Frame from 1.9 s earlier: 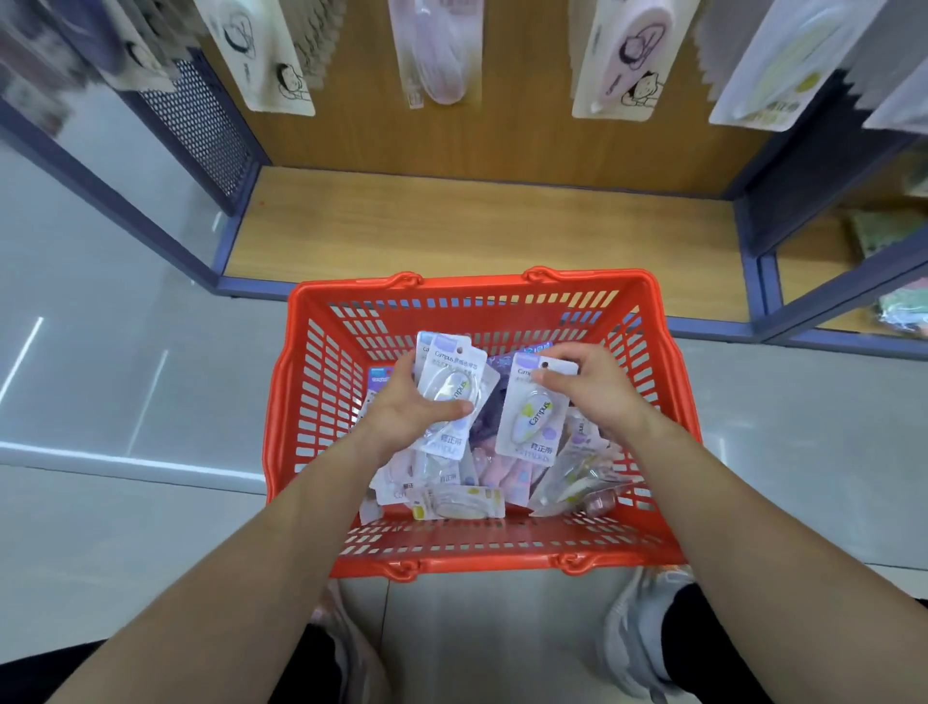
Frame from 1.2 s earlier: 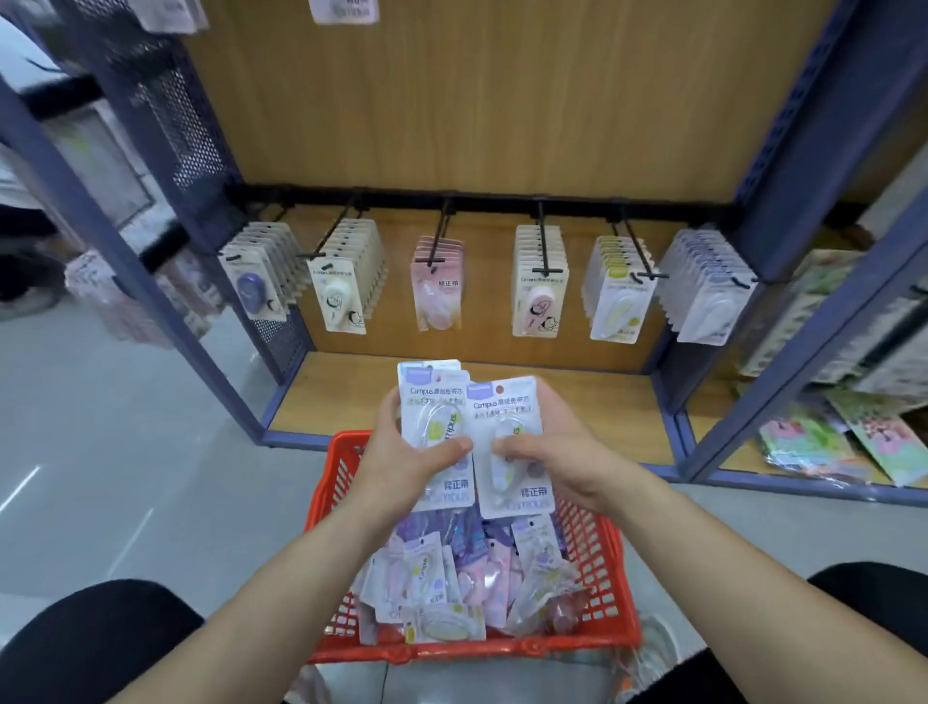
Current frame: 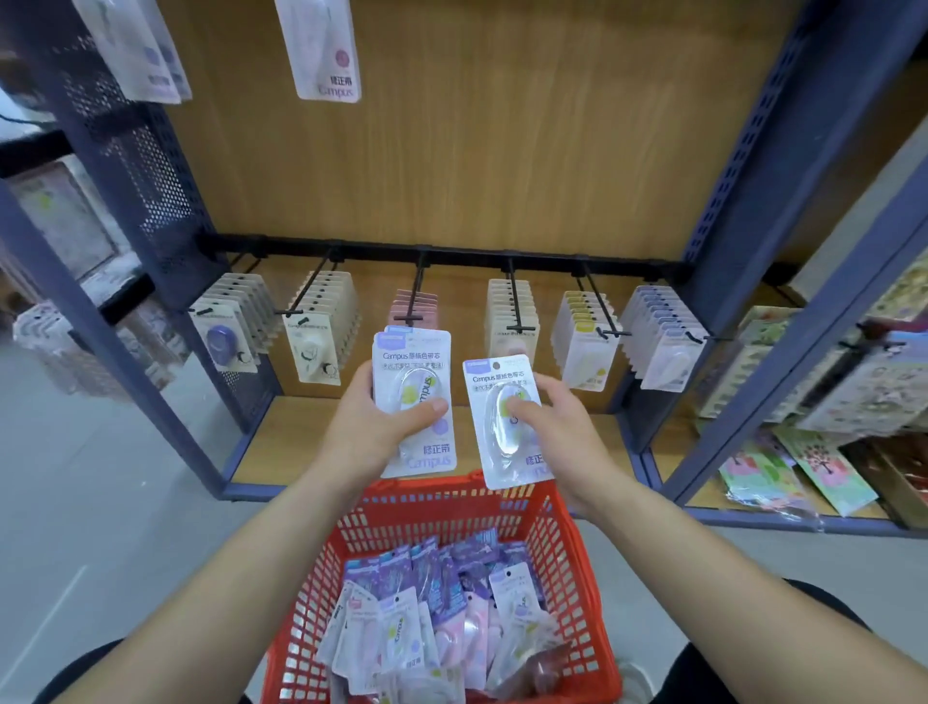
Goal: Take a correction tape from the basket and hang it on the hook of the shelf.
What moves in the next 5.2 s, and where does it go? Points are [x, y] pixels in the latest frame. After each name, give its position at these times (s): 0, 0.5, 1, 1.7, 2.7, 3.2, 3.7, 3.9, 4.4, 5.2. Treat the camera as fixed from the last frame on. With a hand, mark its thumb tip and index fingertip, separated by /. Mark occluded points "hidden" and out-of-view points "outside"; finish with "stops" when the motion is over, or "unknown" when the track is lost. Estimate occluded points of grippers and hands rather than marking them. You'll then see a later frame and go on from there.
lavender-label white correction tape pack: [506, 421] [444, 187] [487, 51] [290, 107] [122, 39] [122, 42] [125, 45] [117, 39] [111, 25] [156, 31]
lavender-label white correction tape pack: [415, 402] [327, 219] [289, 126] [149, 127] outside outside outside outside outside outside
left hand: [441, 406]/[414, 370] [358, 204]/[318, 168] [316, 102]/[272, 62] [173, 106]/[109, 50] outside outside outside outside [5, 33]/outside [2, 57]/outside
right hand: [510, 401]/[508, 381] [440, 178]/[446, 165] [479, 27]/[490, 18] [274, 87]/[282, 69] [65, 7]/[90, 5] [67, 8]/[93, 8] [66, 18]/[92, 16] [56, 15]/[83, 13] outside [111, 44]/outside

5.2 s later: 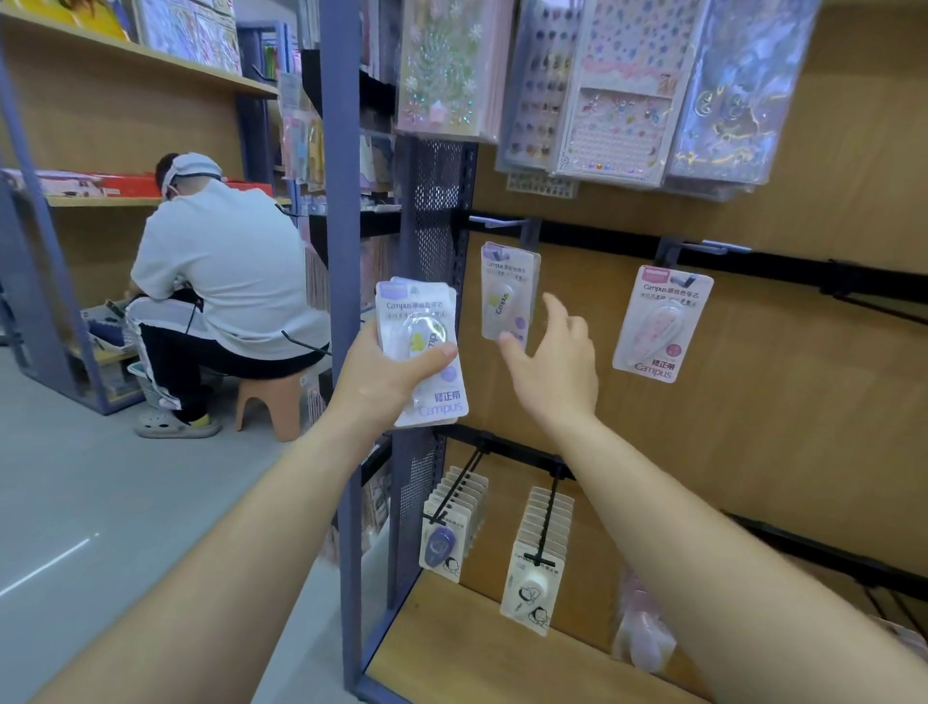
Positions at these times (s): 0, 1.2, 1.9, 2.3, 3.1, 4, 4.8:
lavender-label white correction tape pack: [420, 353] [477, 306] [498, 300] [505, 298] stops
pink correction tape pack: hidden [559, 391] [576, 404] [587, 439] [686, 334] [682, 341] [680, 332]
blue-label white correction tape pack: hidden [592, 334] [590, 331] [604, 361] [783, 426] [780, 441] [849, 563]
left hand: [451, 348]/[430, 328] [481, 288]/[482, 273] [502, 290]/[488, 279] [614, 453]/[574, 413] [698, 324]/[679, 305] [691, 322]/[664, 304] [677, 481]/[626, 440]
right hand: [507, 329]/[540, 295] [596, 364]/[599, 379] [603, 376]/[612, 389] [619, 413]/[629, 423] [808, 430]/[836, 403] [798, 440]/[831, 416] [875, 570]/[889, 551]

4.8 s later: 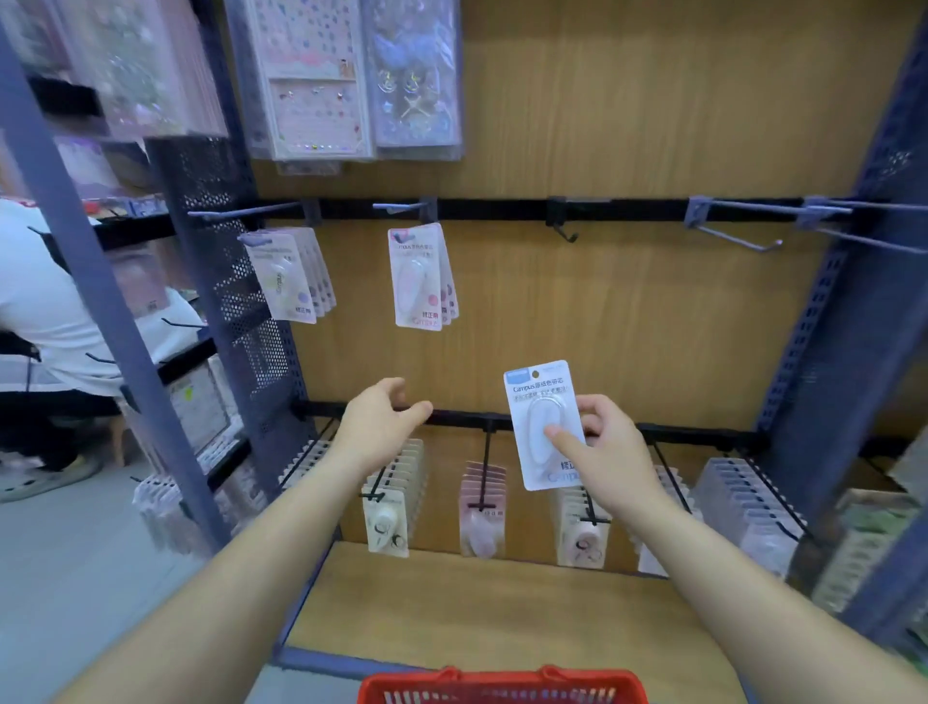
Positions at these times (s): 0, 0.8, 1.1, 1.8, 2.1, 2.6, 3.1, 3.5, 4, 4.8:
blue-label white correction tape pack: [547, 425] [794, 605] [794, 584] [771, 563] stops
left hand: [429, 398]/[402, 376] [667, 617]/[658, 580] [676, 614]/[669, 582] [668, 615]/[660, 583] [614, 688]/[603, 648] outside outside outside outside outside
right hand: [551, 424]/[560, 409] [810, 611]/[812, 596] [809, 588]/[807, 573] [789, 570]/[786, 554] [720, 653]/[738, 658] outside outside outside outside outside

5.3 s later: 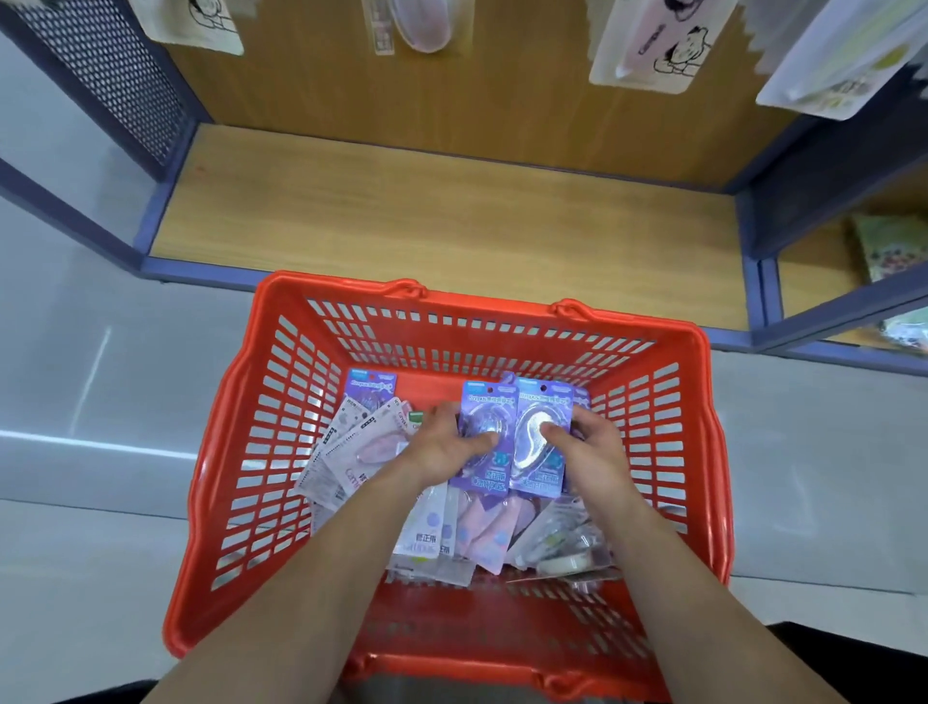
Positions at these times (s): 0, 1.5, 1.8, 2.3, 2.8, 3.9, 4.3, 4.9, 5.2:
purple correction tape pack: hidden hidden hidden hidden [509, 364] [704, 183] hidden hidden hidden
purple correction tape pack: [541, 437] [650, 426] [887, 455] [654, 529] [637, 377] hidden hidden hidden hidden
purple correction tape pack: [486, 435] [455, 407] [364, 346] [418, 413] [402, 370] outside hidden hidden hidden
left hand: [499, 434]/[479, 422] [495, 443]/[460, 366] [404, 397]/[364, 276] [455, 448]/[427, 346] [417, 346]/[397, 313] [432, 209]/[324, 63] unknown
right hand: [542, 428]/[537, 417] [625, 392]/[620, 389] [721, 327]/[707, 314] [589, 395]/[604, 368] [614, 328]/[602, 321] [681, 170]/[658, 137] unknown

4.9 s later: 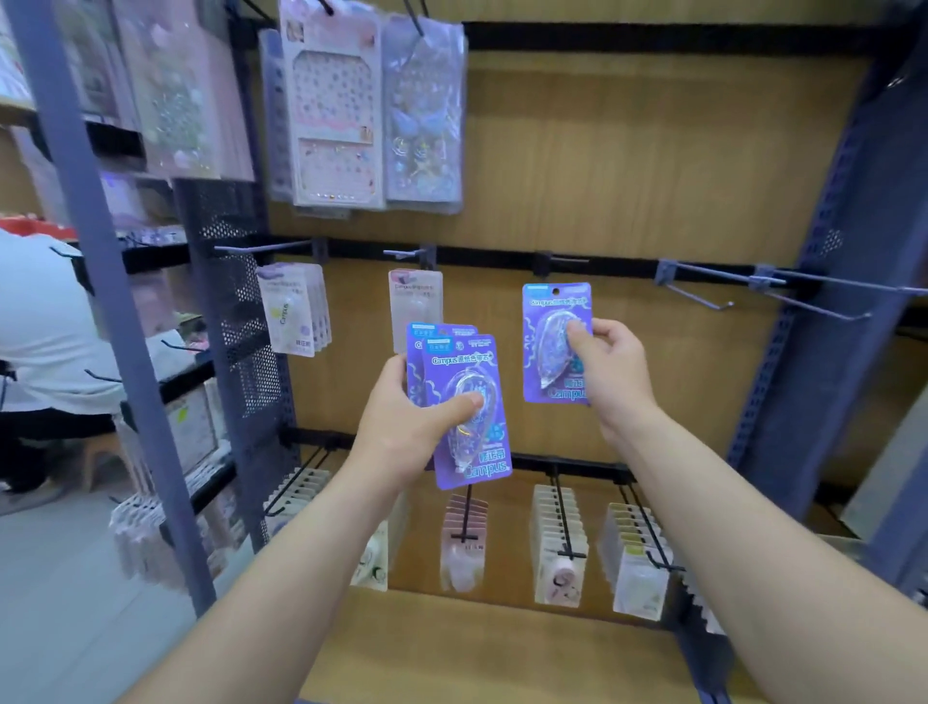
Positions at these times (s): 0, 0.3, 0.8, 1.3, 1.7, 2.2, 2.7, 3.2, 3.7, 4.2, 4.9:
purple correction tape pack: [557, 343] [560, 328] [557, 335] [559, 304] [559, 304] hidden hidden hidden hidden hidden hidden
purple correction tape pack: [467, 409] [473, 395] [471, 390] [503, 391] [542, 376] [568, 328] [555, 330] [563, 296] hidden hidden hidden
purple correction tape pack: [420, 354] [428, 343] [427, 341] [453, 343] [488, 355] [490, 374] [487, 373] [544, 372] [557, 331] [564, 335] [554, 334]
purple correction tape pack: hidden hidden hidden hidden hidden hidden hidden [583, 383] [605, 388] [621, 395] [625, 393]
left hand: [481, 397]/[445, 368] [484, 386]/[451, 358] [480, 384]/[449, 357] [504, 382]/[476, 364] [514, 364]/[503, 353] [491, 354]/[483, 342] [486, 354]/[481, 343] [544, 358]/[526, 355] [560, 317]/[535, 314] [567, 318]/[553, 313] [556, 314]/[543, 323]
right hand: [572, 320]/[574, 327] [574, 307]/[574, 318] [570, 314]/[570, 330] [544, 371]/[546, 374] [536, 391]/[547, 392] [567, 334]/[585, 338] [550, 339]/[574, 346] [575, 385]/[579, 385] [614, 383]/[620, 385] [631, 389]/[636, 391] [638, 388]/[643, 387]

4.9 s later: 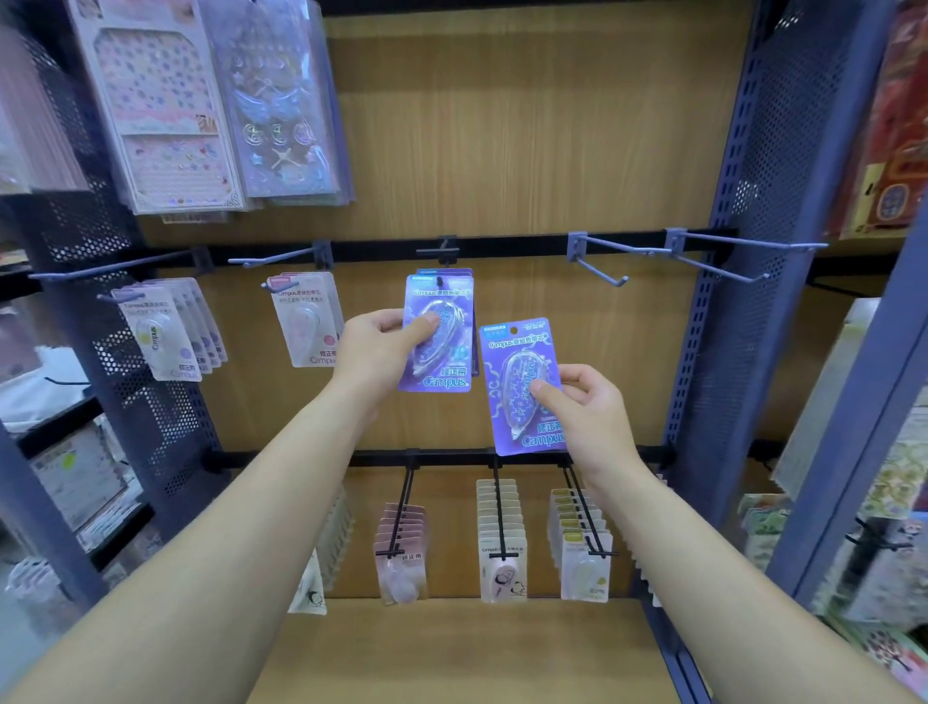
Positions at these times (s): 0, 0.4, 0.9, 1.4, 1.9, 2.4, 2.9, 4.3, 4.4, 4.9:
purple correction tape pack: [438, 332] [438, 309] hidden hidden hidden hidden hidden hidden hidden hidden
purple correction tape pack: [523, 386] [492, 378] [432, 322] [437, 329] [440, 325] [442, 335] hidden hidden hidden hidden
left hand: [437, 310]/[430, 319] [438, 340]/[423, 338] [427, 313]/[410, 297] [435, 315]/[434, 307] [437, 306]/[429, 313] [397, 626]/[372, 584] outside outside outside outside
right hand: [532, 381]/[540, 379] [499, 375]/[509, 373] [487, 382]/[493, 377] [489, 387]/[495, 377] [489, 388]/[498, 376] [458, 581]/[472, 563] outside outside outside outside

